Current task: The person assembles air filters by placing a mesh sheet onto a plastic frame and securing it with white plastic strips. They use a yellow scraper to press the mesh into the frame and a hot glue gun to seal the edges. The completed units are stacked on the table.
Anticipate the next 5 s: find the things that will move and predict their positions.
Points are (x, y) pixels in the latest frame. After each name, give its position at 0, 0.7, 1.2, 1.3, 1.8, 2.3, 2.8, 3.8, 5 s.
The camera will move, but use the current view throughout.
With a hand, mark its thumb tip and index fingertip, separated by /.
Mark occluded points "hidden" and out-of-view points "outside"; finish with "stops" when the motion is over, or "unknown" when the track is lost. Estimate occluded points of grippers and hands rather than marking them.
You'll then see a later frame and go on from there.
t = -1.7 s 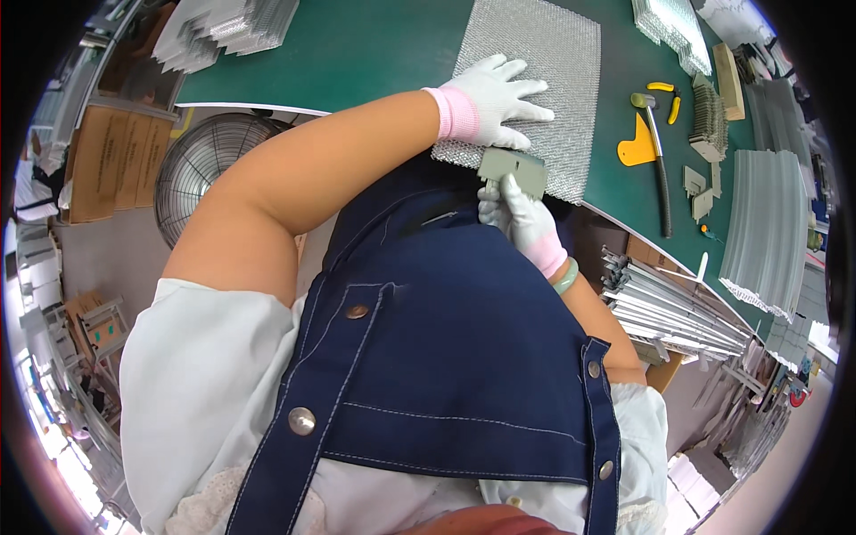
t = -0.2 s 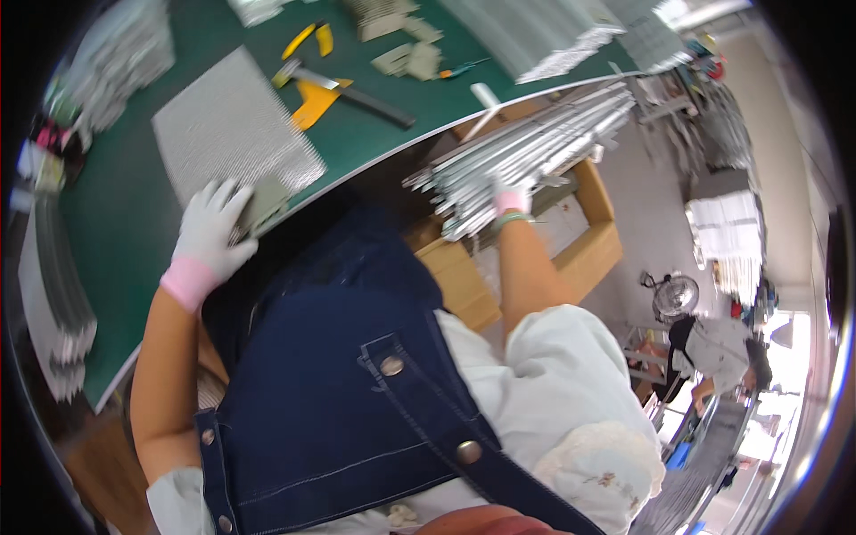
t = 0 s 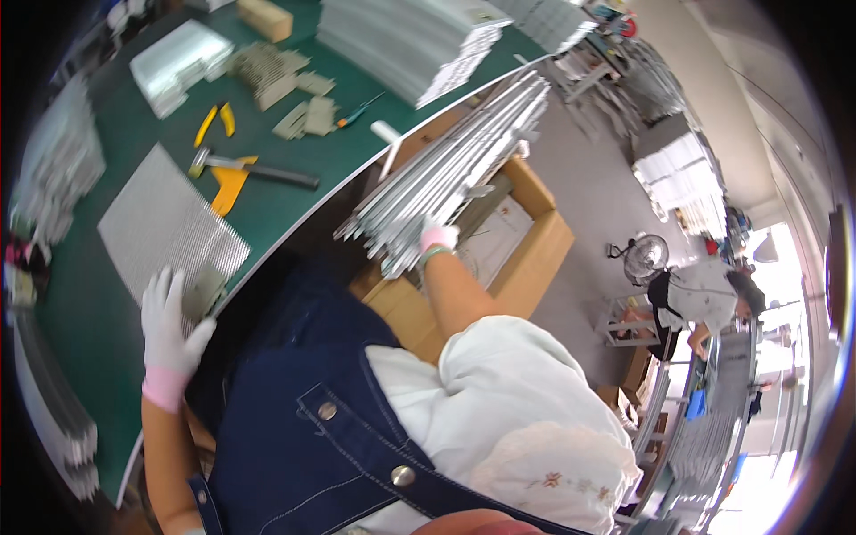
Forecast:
foldable silver-white frame strip: hidden (318, 258) (261, 325) (260, 357) (259, 348) (290, 339) (284, 337) (288, 337) (250, 373)
left hand: (205, 322)/(181, 271) (261, 308)/(263, 259) (137, 366)/(119, 334) (158, 371)/(147, 346) (163, 341)/(153, 337) (184, 381)/(198, 378) (201, 379)/(207, 377) (206, 388)/(212, 384) (185, 372)/(194, 374)
right hand: (426, 215)/(448, 229) (313, 277)/(308, 278) (413, 200)/(399, 175) (389, 220)/(411, 167) (247, 255)/(236, 227) (261, 298)/(266, 291) (260, 281)/(265, 279) (264, 296)/(275, 297) (249, 292)/(247, 290)

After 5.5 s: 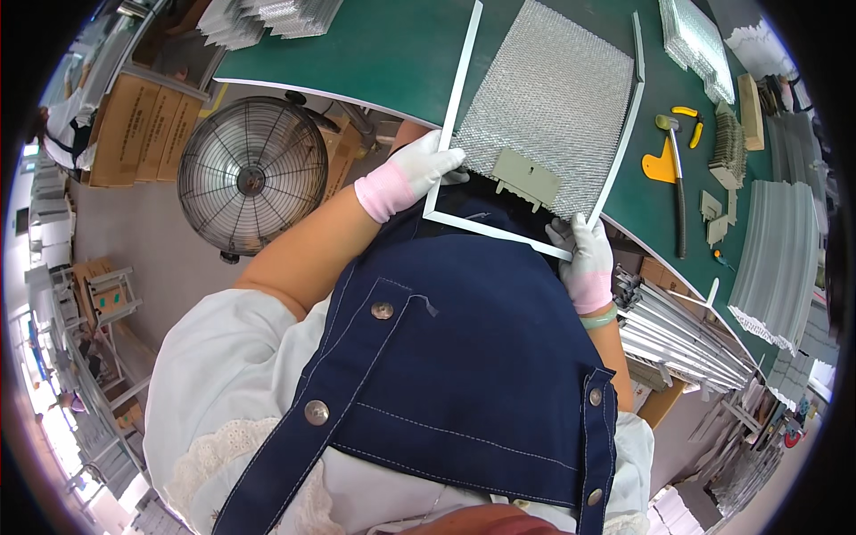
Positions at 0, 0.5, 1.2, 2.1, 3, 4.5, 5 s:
silver mesh sheet: (551, 107) (551, 107) (549, 108) (551, 126) (539, 129) (537, 126) (541, 144)
gray-green plastic latch plate: (527, 178) (527, 178) (525, 183) (521, 188) (522, 194) (513, 194) (518, 201)
left hand: (466, 152)/(473, 147) (464, 163)/(475, 135) (462, 148)/(474, 136) (470, 149)/(478, 139) (459, 176)/(448, 182) (457, 153)/(459, 145) (472, 161)/(486, 155)

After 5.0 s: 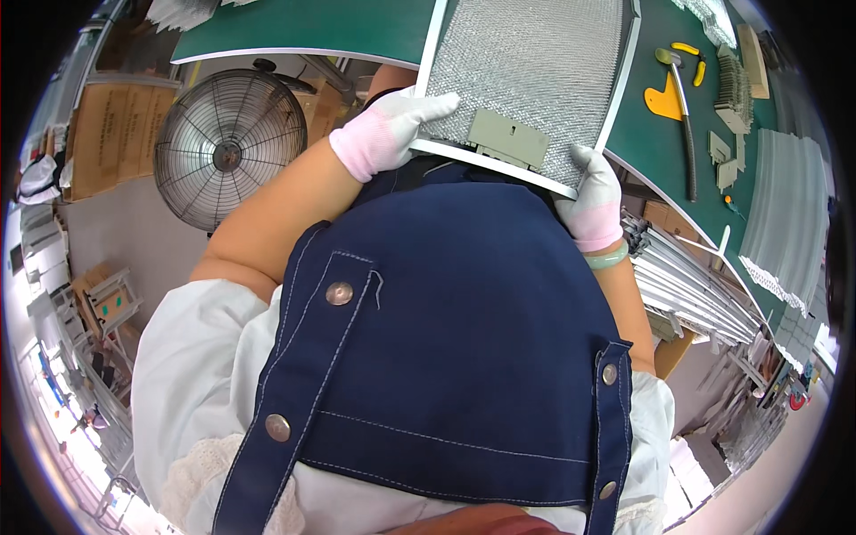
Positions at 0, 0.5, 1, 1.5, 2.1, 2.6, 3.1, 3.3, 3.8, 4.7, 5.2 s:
silver mesh sheet: (528, 70) (526, 73) (523, 70) (517, 70) (528, 63) (563, 39) (597, 130) (599, 139) (578, 165) (559, 148) (558, 147)
gray-green plastic latch plate: (508, 139) (506, 138) (508, 134) (500, 149) (507, 168) (520, 168) (670, 277) (673, 283) (695, 291) (688, 276) (686, 274)
foldable silver-white frame strip: (495, 165) (496, 163) (497, 157) (490, 170) (492, 190) (507, 195) (683, 293) (687, 297) (692, 316) (686, 306) (683, 301)
left hand: (452, 100)/(468, 92) (446, 92)/(453, 89) (446, 92)/(459, 87) (447, 90)/(453, 93) (459, 53)/(462, 62) (469, 17)/(496, 9) (463, 213)/(461, 198) (523, 199)/(608, 131) (706, 167)/(690, 132) (647, 78)/(619, 51) (618, 59)/(589, 44)
right hand: (580, 147)/(568, 139) (569, 145)/(554, 137) (571, 143)/(560, 138) (588, 145)/(575, 141) (594, 155)/(574, 135) (616, 163)/(612, 127) (717, 220)/(700, 186) (714, 216)/(700, 186) (715, 156)/(723, 155) (662, 86)/(672, 98) (640, 71)/(636, 82)

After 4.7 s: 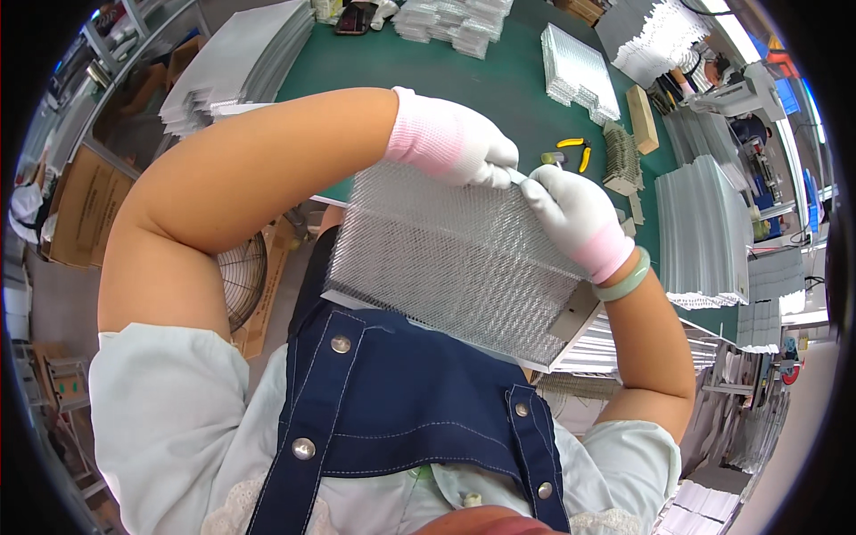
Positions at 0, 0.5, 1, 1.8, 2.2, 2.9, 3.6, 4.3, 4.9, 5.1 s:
silver mesh sheet: (455, 254) (455, 253) (447, 254) (447, 256) (443, 256) (449, 182) (379, 254) (379, 260) (389, 259) (391, 263)
gray-green plastic latch plate: (574, 313) (573, 313) (563, 309) (561, 319) (558, 310) (299, 226) (273, 260) (271, 264) (271, 275) (274, 277)
foldable silver-white frame strip: (580, 334) (578, 332) (570, 329) (569, 338) (564, 334) (282, 238) (253, 283) (253, 284) (253, 290) (253, 295)
left hand: (505, 187)/(489, 173) (484, 181)/(469, 175) (471, 177)/(459, 167) (440, 164)/(420, 153) (411, 164)/(411, 145) (429, 100)/(421, 76) (401, 172)/(382, 166) (421, 183)/(406, 174) (451, 187)/(430, 178) (450, 203)/(431, 195)
right hand: (519, 189)/(533, 193) (503, 183)/(507, 191) (494, 185)/(516, 189) (497, 189)/(519, 202) (490, 191)/(504, 200) (484, 320)/(465, 311) (431, 171)/(459, 170) (453, 184)/(473, 179) (508, 191)/(512, 184) (506, 217)/(515, 211)

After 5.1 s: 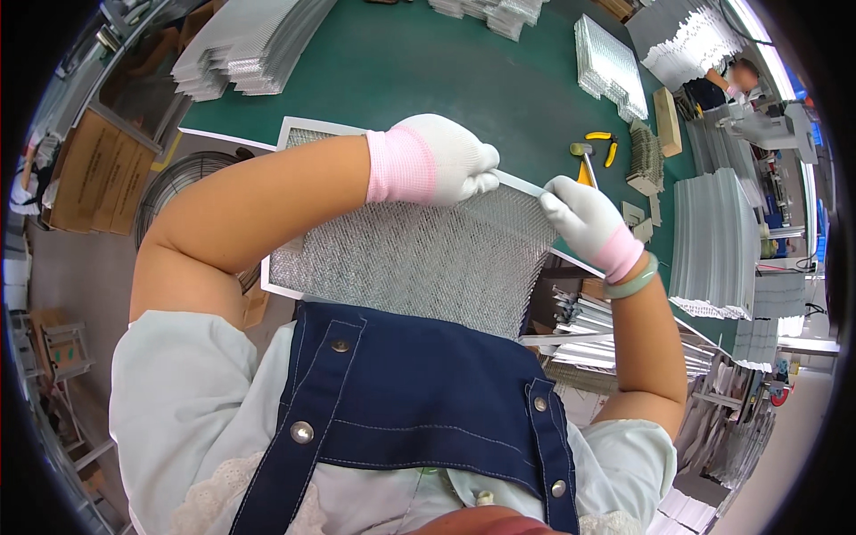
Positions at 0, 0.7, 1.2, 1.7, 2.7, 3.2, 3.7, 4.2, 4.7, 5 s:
silver mesh sheet: (417, 241) (598, 105) (597, 118) (593, 137) (629, 193) (619, 192) (610, 192) (607, 202) (597, 202) (611, 209)
gray-green plastic latch plate: (290, 246) (482, 168) (498, 158) (495, 169) hidden hidden hidden hidden hidden hidden
foldable silver-white frame strip: (266, 265) (465, 173) (485, 162) (485, 173) (718, 338) (725, 347) (723, 353) (714, 359) (706, 371) (711, 366)
left hand: (486, 184)/(466, 174) (535, 90)/(556, 73) (562, 59)/(581, 35) (567, 90)/(586, 59) (600, 138)/(603, 80) (584, 128)/(580, 82) (575, 133)/(577, 96) (574, 151)/(574, 114) (565, 151)/(568, 118) (586, 140)/(576, 107)
right hand: (540, 206)/(548, 200) (623, 183)/(633, 146) (618, 174)/(637, 132) (636, 219)/(641, 151) (660, 120)/(650, 73) (636, 100)/(629, 94) (628, 102)/(624, 90) (626, 107)/(629, 102) (616, 111)/(617, 109) (614, 103)/(608, 97)

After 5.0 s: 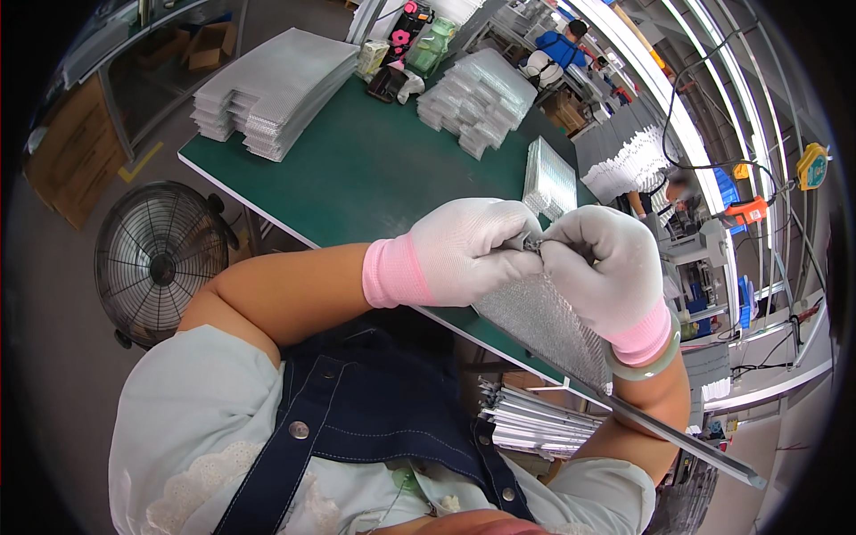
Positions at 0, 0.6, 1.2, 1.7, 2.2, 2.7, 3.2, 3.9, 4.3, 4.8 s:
silver mesh sheet: (542, 314) (548, 285) (527, 233) (479, 209) (391, 275) (390, 281) (388, 275) (409, 253) (411, 237) (411, 237)
gray-green plastic latch plate: hidden hidden (449, 285) (501, 267) (471, 304) (472, 310) (474, 292) (487, 289) (485, 278) (485, 278)
foldable silver-white frame strip: (610, 400) (624, 368) (436, 290) (504, 275) (481, 304) (484, 312) (485, 292) (497, 291) (497, 280) (497, 280)
yellow plastic scraper: hidden hidden hidden hidden (508, 293) (509, 271) (511, 266) (506, 241) (391, 206) (385, 204)
left hand: (531, 272)/(528, 248) (545, 230)/(549, 203) (536, 166)/(543, 155) (430, 95)/(466, 115) (340, 172)/(399, 184) (341, 206)/(348, 213) (323, 235)/(321, 243) (327, 273)/(331, 296) (357, 224)/(357, 208) (363, 228)/(359, 197)
right hand: (553, 253)/(550, 248) (637, 222)/(599, 201) (598, 270)/(615, 248) (399, 238)/(430, 190) (510, 299)/(516, 316) (505, 283)/(513, 289) (506, 278)/(517, 280) (518, 241)/(513, 246) (398, 232)/(398, 211) (381, 230)/(387, 208)

